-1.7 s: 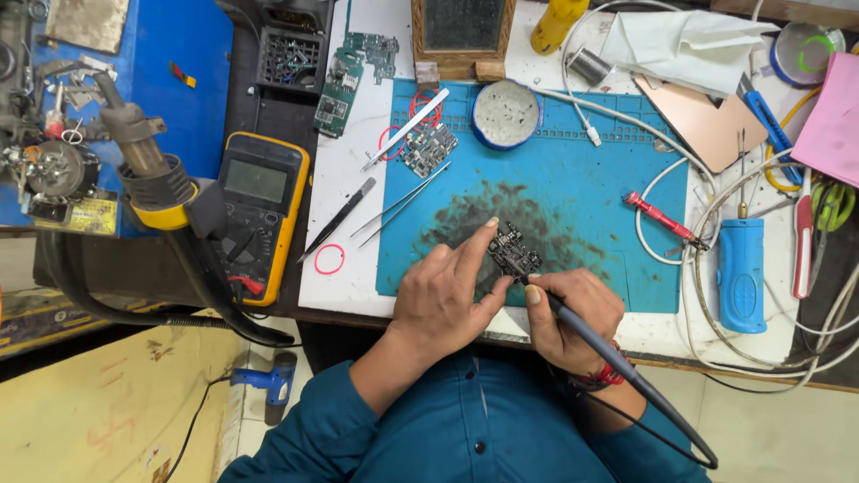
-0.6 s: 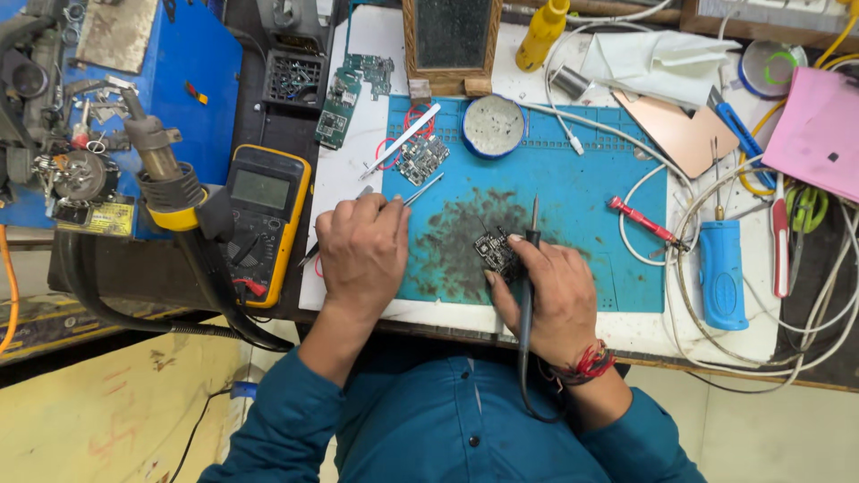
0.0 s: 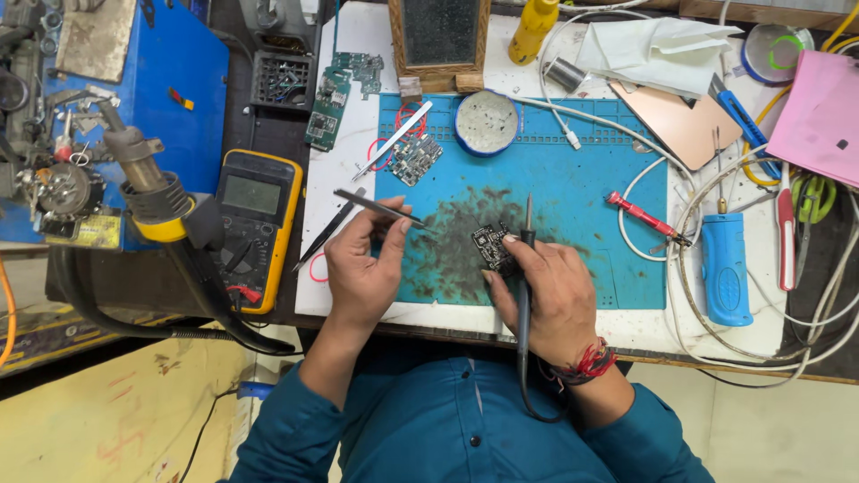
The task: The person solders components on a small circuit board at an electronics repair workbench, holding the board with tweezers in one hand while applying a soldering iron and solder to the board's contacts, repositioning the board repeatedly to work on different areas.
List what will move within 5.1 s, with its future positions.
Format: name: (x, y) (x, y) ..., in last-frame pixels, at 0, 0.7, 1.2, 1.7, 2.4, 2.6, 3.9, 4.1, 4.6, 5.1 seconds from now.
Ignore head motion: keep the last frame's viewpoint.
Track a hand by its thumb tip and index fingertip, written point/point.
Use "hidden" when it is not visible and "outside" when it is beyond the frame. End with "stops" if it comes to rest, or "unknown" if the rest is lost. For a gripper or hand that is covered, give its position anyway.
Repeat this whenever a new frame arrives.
grey-handled soldering iron: (525, 286) (526, 286) (537, 289) (574, 298) (560, 312) stops
silver metal tweezers: (380, 208) (435, 131) (430, 138) (427, 233) (441, 248) stops
left hand: (407, 221)/(401, 200) (461, 139)/(459, 124) (453, 139)/(453, 131) (455, 238)/(449, 228) (465, 250)/(460, 241) stops
right hand: (493, 275)/(509, 237) (491, 277)/(512, 237) (501, 274)/(531, 235) (539, 270)/(550, 255) (526, 285)/(531, 279) stops

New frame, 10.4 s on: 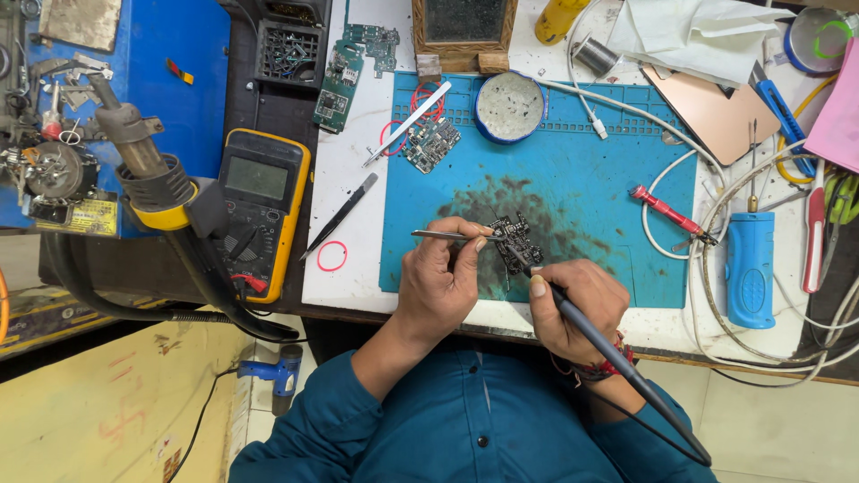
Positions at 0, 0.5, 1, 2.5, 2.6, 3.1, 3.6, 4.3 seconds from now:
grey-handled soldering iron: (573, 314) (572, 314) (574, 310) (564, 294) (564, 294) (549, 277) (579, 300) (575, 306)
right hand: (536, 275)/(544, 274) (536, 274)/(543, 273) (540, 272)/(545, 269) (538, 259)/(549, 242) (535, 254)/(550, 239) (526, 252)/(533, 232) (545, 267)/(548, 256) (544, 277)/(544, 272)

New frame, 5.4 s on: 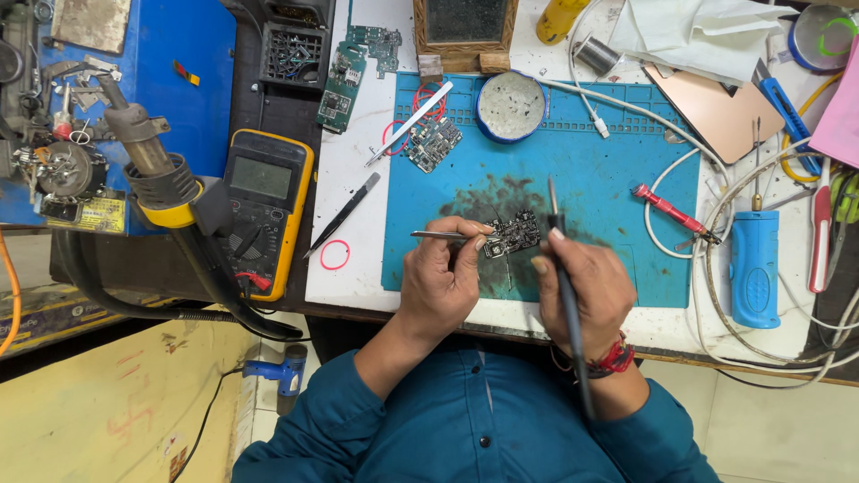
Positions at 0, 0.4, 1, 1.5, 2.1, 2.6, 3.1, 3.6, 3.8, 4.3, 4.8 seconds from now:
grey-handled soldering iron: (565, 279) (576, 308) stops
right hand: (539, 256)/(553, 234) (548, 276)/(549, 274) stops

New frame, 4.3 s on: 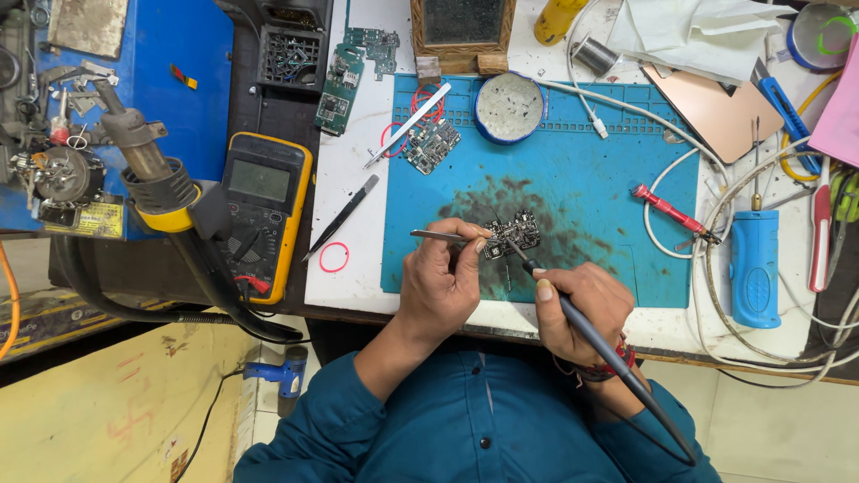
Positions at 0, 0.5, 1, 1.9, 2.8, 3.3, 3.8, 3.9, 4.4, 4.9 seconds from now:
grey-handled soldering iron: (572, 313) (575, 311) (580, 307) (579, 306) (573, 310) (576, 308) (580, 301) (590, 302) (582, 303) (583, 303)
right hand: (544, 278)/(545, 276) (545, 277)/(547, 275) (549, 274)/(550, 272) (547, 274)/(548, 273) (544, 276)/(546, 274) (546, 274)/(549, 272) (537, 274)/(561, 261) (549, 274)/(560, 265) (546, 270)/(551, 272) (549, 271)/(553, 273)

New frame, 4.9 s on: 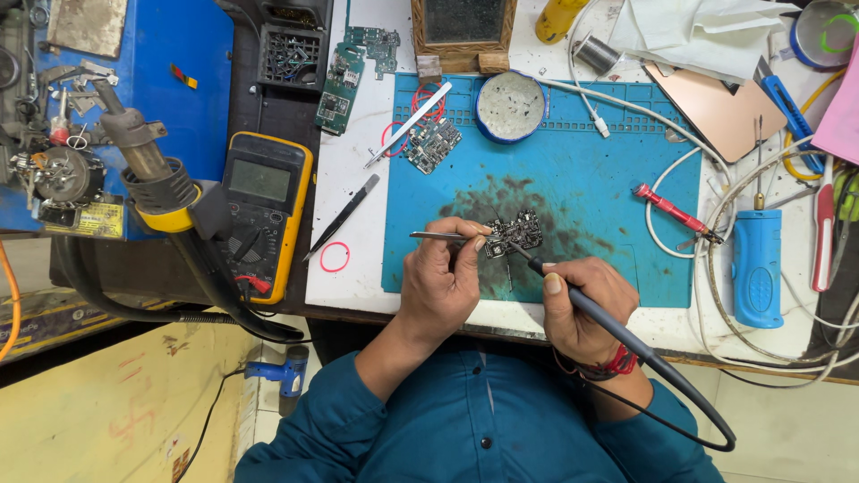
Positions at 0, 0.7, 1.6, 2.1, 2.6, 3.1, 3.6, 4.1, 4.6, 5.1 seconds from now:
grey-handled soldering iron: (584, 302) (584, 302) (580, 303) (580, 303) (581, 303) (547, 271) (573, 276) (570, 307) stops
right hand: (549, 270)/(554, 272) (551, 269)/(556, 273) (547, 270)/(552, 271) (548, 269)/(552, 270) (548, 269)/(552, 271) (526, 251)/(532, 225) (541, 258)/(577, 234) (540, 276)/(545, 274) stops

